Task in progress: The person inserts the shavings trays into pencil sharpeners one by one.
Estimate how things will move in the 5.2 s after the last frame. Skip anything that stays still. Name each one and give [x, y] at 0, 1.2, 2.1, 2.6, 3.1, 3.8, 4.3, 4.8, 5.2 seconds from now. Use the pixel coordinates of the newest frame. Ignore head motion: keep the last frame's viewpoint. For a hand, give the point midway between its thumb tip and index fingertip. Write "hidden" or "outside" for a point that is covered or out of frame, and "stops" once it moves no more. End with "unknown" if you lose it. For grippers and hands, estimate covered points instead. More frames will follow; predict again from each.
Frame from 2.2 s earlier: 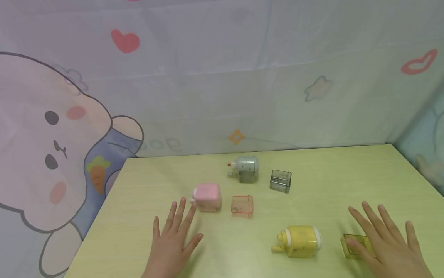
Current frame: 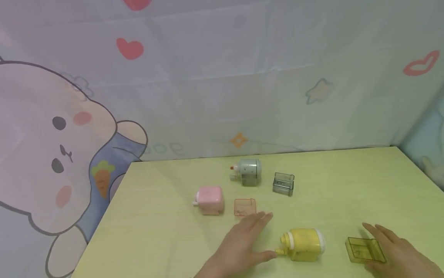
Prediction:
clear yellow shavings tray: [365, 250] [363, 250] [363, 251] [361, 251] [354, 250] [342, 249] [336, 249] [331, 249] [329, 247]
left hand: [276, 225] [300, 231] [300, 236] stops
right hand: [359, 236] [356, 242] [358, 245] [358, 244] [350, 243] [339, 242] [334, 242] [331, 242] [325, 241]

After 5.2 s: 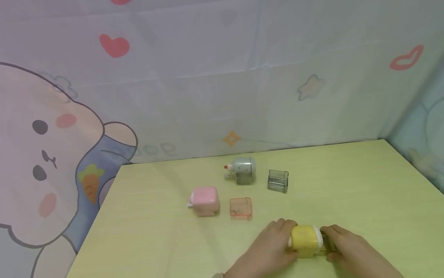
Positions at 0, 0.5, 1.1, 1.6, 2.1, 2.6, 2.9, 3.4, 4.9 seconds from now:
right hand: [321, 236] [319, 236] [316, 236] [315, 238] [314, 239] [314, 241] [313, 240] [315, 237] [311, 238]

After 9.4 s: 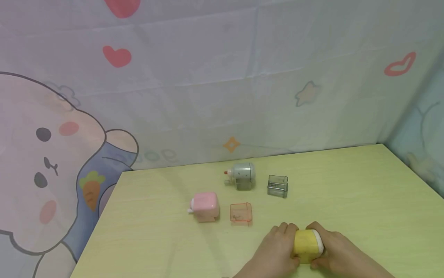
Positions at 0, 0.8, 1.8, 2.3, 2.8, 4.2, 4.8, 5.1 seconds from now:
left hand: [296, 237] [297, 237] [301, 236] [293, 230] [274, 219] [222, 198] stops
right hand: [307, 242] [305, 242] [302, 230] [295, 219] [281, 210] [248, 212] [245, 201] [250, 212]

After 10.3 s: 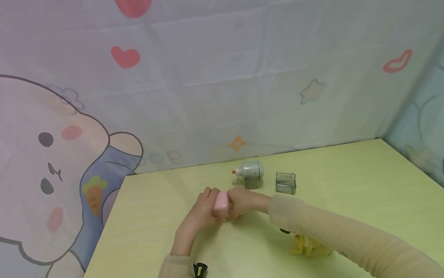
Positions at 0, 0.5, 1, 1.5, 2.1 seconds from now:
right hand: [237, 207] [239, 206] [238, 207] [234, 206] [228, 202]

